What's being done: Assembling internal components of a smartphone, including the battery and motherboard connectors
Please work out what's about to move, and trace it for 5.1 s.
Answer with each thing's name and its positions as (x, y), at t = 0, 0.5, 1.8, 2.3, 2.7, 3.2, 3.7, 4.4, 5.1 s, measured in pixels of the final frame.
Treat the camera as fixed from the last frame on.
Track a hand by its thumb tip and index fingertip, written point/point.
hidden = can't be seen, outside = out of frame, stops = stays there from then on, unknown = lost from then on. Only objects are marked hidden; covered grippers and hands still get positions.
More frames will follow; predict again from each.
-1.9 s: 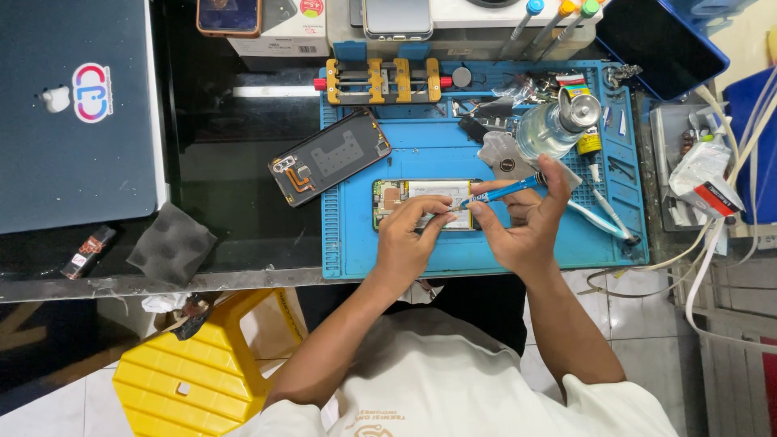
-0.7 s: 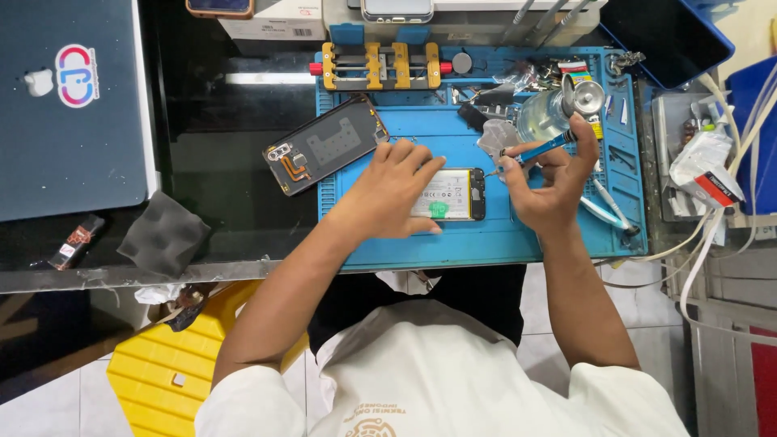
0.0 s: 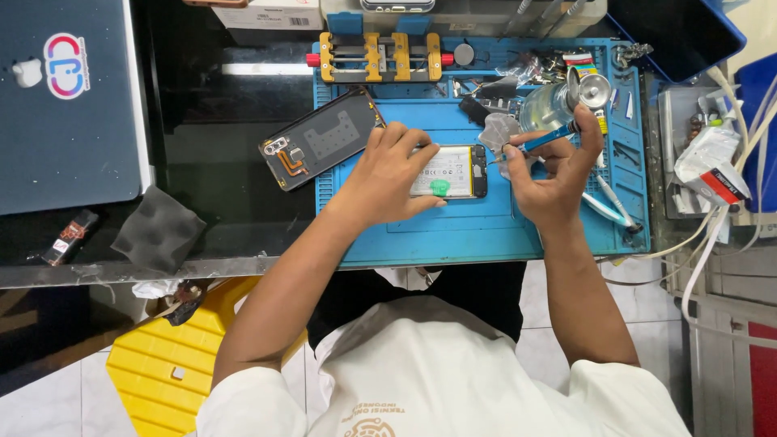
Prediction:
blue precision screwdriver: (538, 142) (527, 140) (516, 134) (518, 133) (516, 134) (515, 131) (516, 133) (516, 134) (482, 93)
left hand: (434, 198)/(434, 150) (433, 199)/(436, 149) (400, 205)/(385, 178) stops
right hand: (511, 147)/(586, 106) (502, 147)/(560, 103) (492, 148)/(532, 99) (491, 149)/(534, 103) (487, 148)/(526, 100) (487, 149)/(523, 95) (494, 150)/(528, 103) (494, 144)/(531, 102) (459, 112)/(513, 36)

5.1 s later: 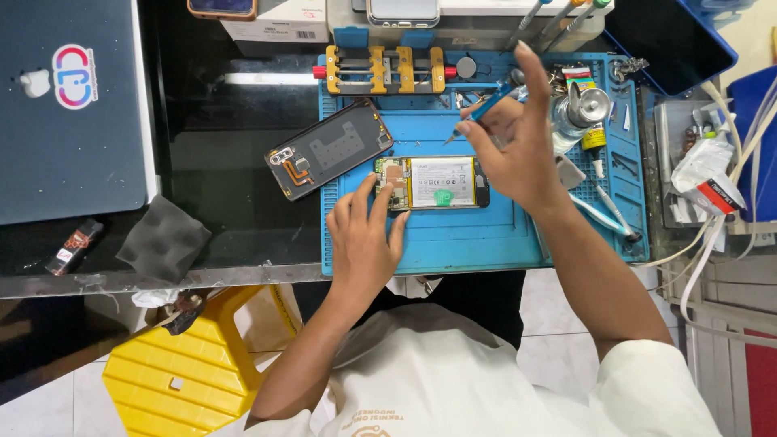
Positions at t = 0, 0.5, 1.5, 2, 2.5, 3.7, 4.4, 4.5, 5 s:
blue precision screwdriver: (486, 107) (432, 94) (535, 160) (549, 171) (549, 169) (549, 168) (523, 168) stops
right hand: (463, 125)/(517, 54) (417, 108)/(444, 41) (505, 159)/(572, 110) (525, 164)/(588, 141) (520, 164)/(584, 138) (521, 164)/(583, 137) (505, 178)/(539, 138) (501, 173)/(540, 138) (497, 172)/(532, 131)

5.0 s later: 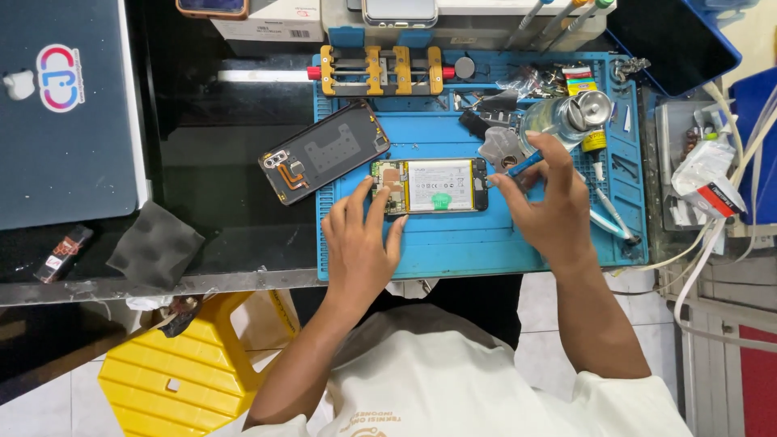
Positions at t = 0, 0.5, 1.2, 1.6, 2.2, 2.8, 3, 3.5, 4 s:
black phone back cover with orange flex cable: (323, 152) (323, 152) (323, 152) (323, 152) (325, 153) (294, 150) (290, 146) stops
left hand: (402, 220)/(388, 193) (401, 220)/(388, 192) (400, 221)/(387, 193) (401, 221)/(386, 193) (347, 186)/(310, 142) (308, 183)/(266, 155) (308, 175)/(266, 152) (385, 202)/(359, 158) (407, 216)/(380, 168)

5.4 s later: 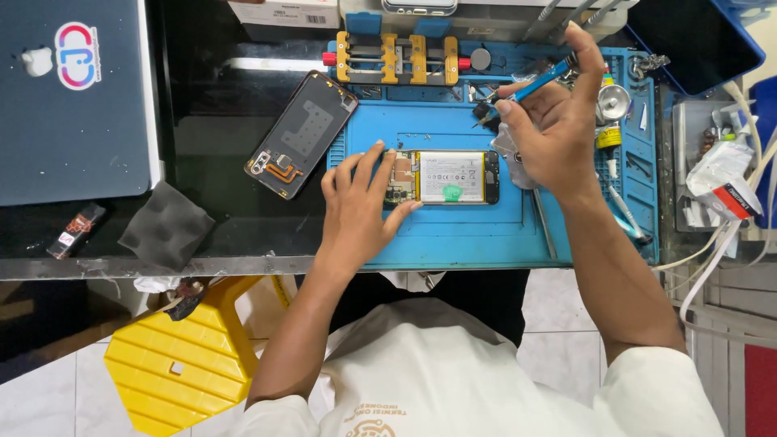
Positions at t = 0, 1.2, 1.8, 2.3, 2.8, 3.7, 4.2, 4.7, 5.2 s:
blue precision screwdriver: (531, 87) (474, 105) (553, 153) (550, 177) (546, 176) (536, 183) (514, 189) (515, 184) (518, 181)
right hand: (500, 105)/(559, 40) (454, 122)/(491, 64) (530, 160)/(585, 125) (532, 180)/(588, 141) (527, 182)/(579, 140) (515, 191)/(559, 158) (497, 194)/(515, 166) (497, 193)/(519, 163) (496, 192)/(522, 162)

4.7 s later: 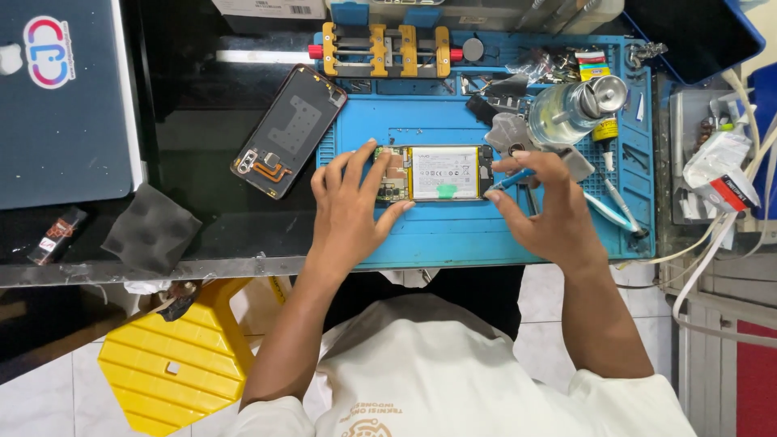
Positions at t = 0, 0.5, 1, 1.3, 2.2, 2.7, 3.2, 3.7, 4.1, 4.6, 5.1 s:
blue precision screwdriver: (511, 180) (513, 176) (516, 176) (514, 180) (515, 185) (515, 182) (513, 181) (514, 179) (518, 179) (475, 95) (438, 97)
right hand: (492, 188)/(515, 158) (491, 188)/(518, 157) (495, 191)/(523, 157) (495, 191)/(520, 162) (492, 192)/(521, 167) (492, 191)/(527, 161) (489, 191)/(522, 160) (493, 190)/(523, 158) (495, 192)/(530, 154) (455, 110)/(506, 40) (420, 109)/(447, 50)

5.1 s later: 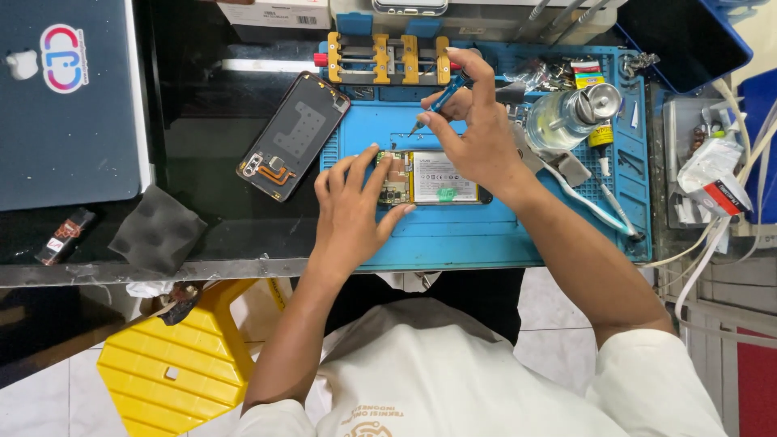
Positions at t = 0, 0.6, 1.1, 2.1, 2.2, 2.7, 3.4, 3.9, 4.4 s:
blue precision screwdriver: (439, 102) (467, 99) (551, 180) (549, 183) (549, 183) (540, 186) (525, 190) (532, 186) (526, 185)
right hand: (422, 114)/(448, 58) (448, 116)/(486, 51) (527, 187)/(594, 142) (524, 190)/(588, 150) (524, 190)/(589, 150) (513, 194)/(569, 160) (507, 197)/(535, 172) (510, 192)/(548, 164) (506, 194)/(535, 165)

